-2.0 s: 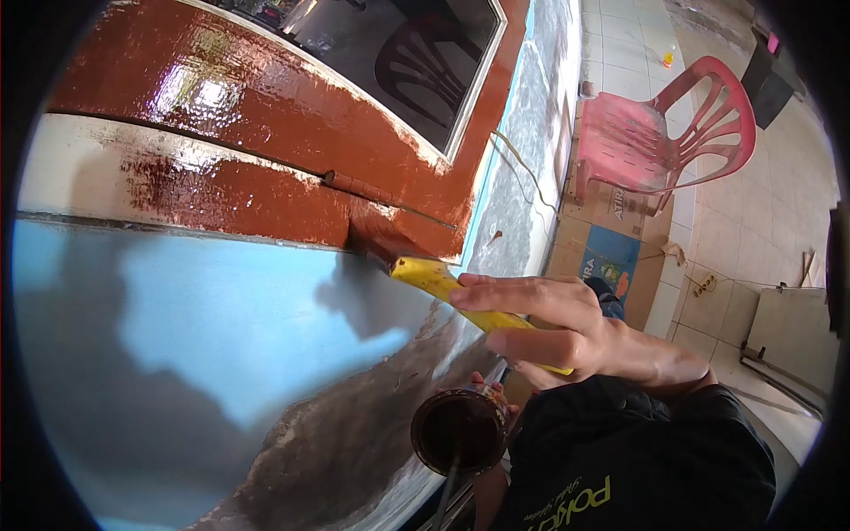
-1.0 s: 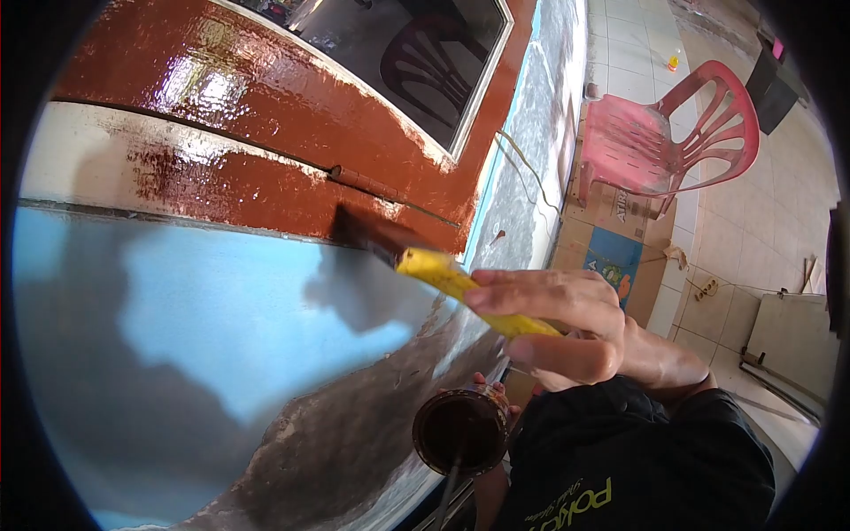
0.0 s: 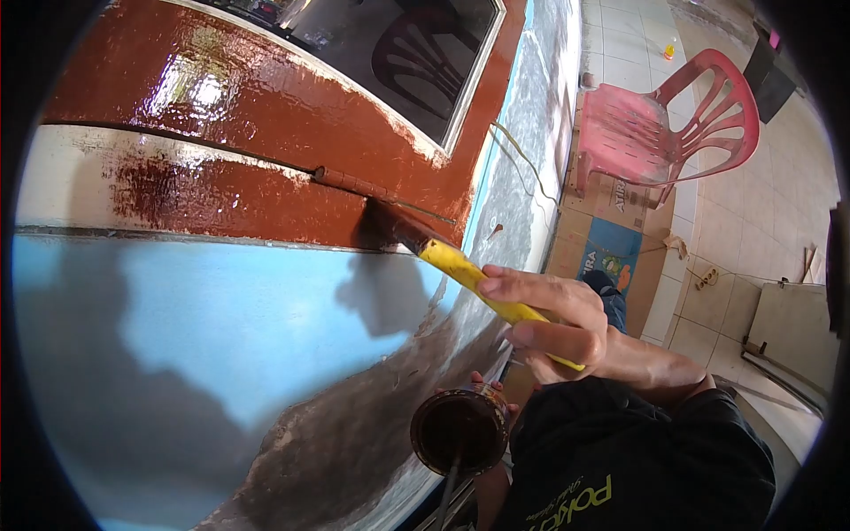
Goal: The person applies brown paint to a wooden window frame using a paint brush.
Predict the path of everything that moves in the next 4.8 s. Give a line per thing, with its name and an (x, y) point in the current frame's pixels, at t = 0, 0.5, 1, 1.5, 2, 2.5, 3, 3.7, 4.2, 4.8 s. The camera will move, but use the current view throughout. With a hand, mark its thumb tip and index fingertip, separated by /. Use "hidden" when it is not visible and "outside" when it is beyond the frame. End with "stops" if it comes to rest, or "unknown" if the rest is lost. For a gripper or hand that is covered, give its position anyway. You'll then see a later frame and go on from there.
yellow-handled paint brush: (454, 264) (454, 270) (458, 255) (455, 252) (465, 267) (470, 245) (474, 247) (467, 241) (446, 242) (450, 252)
left hand: (443, 411)/(439, 391) (440, 406)/(451, 382) (434, 405)/(470, 375) (442, 418)/(459, 383) (440, 419)/(457, 386) (438, 417)/(462, 383) (438, 423)/(455, 386) (437, 421)/(456, 385) (437, 409)/(468, 382) (438, 414)/(463, 384)
right hand: (512, 325)/(521, 324) (513, 330)/(517, 327) (516, 315)/(526, 314) (524, 313)/(528, 317) (521, 323)/(537, 326) (524, 305)/(530, 300) (532, 310)/(552, 306) (520, 302)/(534, 289) (517, 319)/(529, 317) (514, 327)/(519, 328)

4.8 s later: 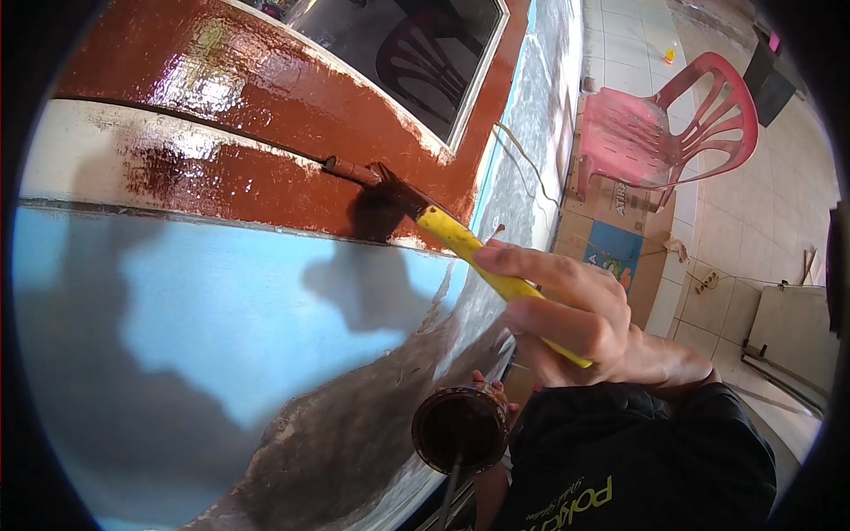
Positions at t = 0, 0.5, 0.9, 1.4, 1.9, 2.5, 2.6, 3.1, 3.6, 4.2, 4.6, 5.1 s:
yellow-handled paint brush: (458, 239) (508, 239) (457, 257) (454, 268) (467, 256) (465, 256) (459, 266) (478, 248) (483, 244) (482, 247) (489, 235) (485, 216)
left hand: (440, 411)/(465, 382) (437, 425)/(452, 389) (435, 405)/(468, 378) (432, 412)/(465, 381) (436, 416)/(468, 375) (439, 419)/(459, 382) (439, 413)/(464, 377) (440, 414)/(472, 375) (442, 416)/(468, 376) (445, 414)/(481, 374) (443, 417)/(460, 380) (439, 410)/(464, 376)
right hand: (519, 314)/(526, 312) (551, 301)/(582, 289) (507, 315)/(523, 310) (515, 321)/(522, 317) (523, 315)/(531, 311) (525, 311)/(532, 308) (518, 319)/(521, 316) (537, 305)/(550, 297) (529, 302)/(544, 293) (524, 305)/(538, 296) (552, 261)/(562, 239) (547, 248)/(556, 225)

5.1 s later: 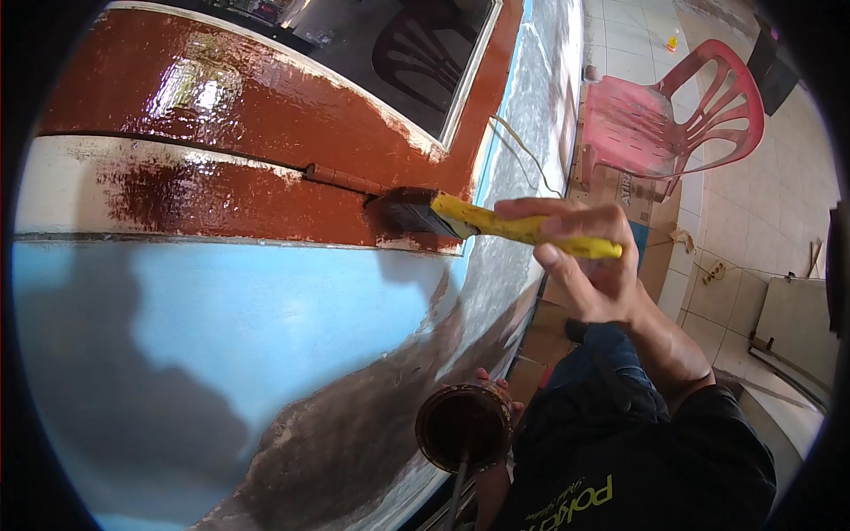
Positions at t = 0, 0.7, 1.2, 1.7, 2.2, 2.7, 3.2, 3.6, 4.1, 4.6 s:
yellow-handled paint brush: (473, 220) (461, 263) (461, 267) (469, 258) (482, 228) (493, 206) (488, 202) (480, 219) (477, 208) (465, 199)
right hand: (541, 253)/(550, 228) (515, 321)/(522, 315) (518, 333)/(527, 332) (525, 324)/(529, 320) (549, 261)/(559, 237) (572, 207)/(567, 191) (559, 207)/(559, 190) (552, 227)/(551, 210) (566, 185)/(556, 164) (554, 183)/(548, 155)

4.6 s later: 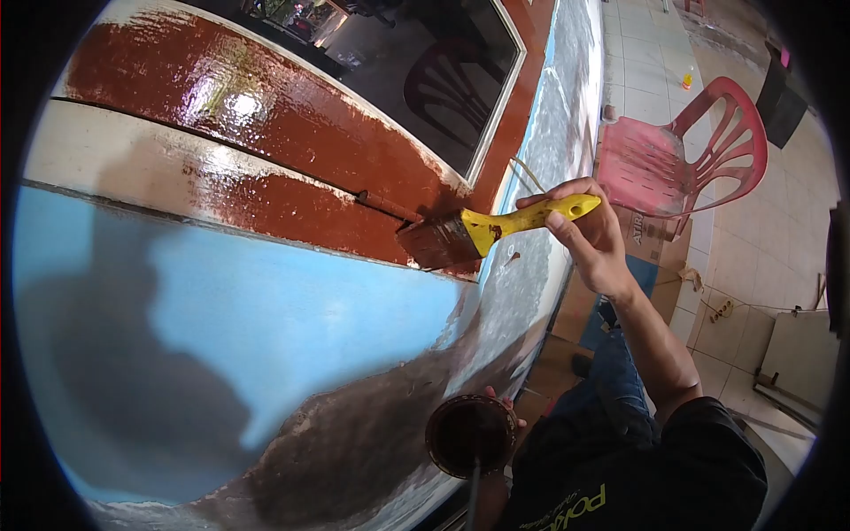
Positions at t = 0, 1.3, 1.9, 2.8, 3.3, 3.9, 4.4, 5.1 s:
yellow-handled paint brush: (485, 230) (624, 329) (488, 429) (469, 407) (471, 404) (480, 396) (538, 281) (550, 218)
can of brown paint with stirring stick: (471, 435) (525, 409) (527, 399) (518, 385) (518, 382) (523, 377) (517, 376) (522, 363)
left hand: (449, 437)/(473, 398) (471, 419)/(484, 378) (470, 425)/(472, 378) (463, 416)/(463, 368) (463, 415)/(461, 367) (466, 410)/(468, 362) (463, 406)/(462, 360) (470, 396)/(470, 353)
right hand: (558, 219)/(554, 196) (709, 291)/(692, 234) (529, 446)/(493, 411) (511, 415)/(482, 403) (507, 411)/(492, 393) (522, 403)/(503, 385) (554, 216)/(534, 198) (572, 184)/(542, 173)

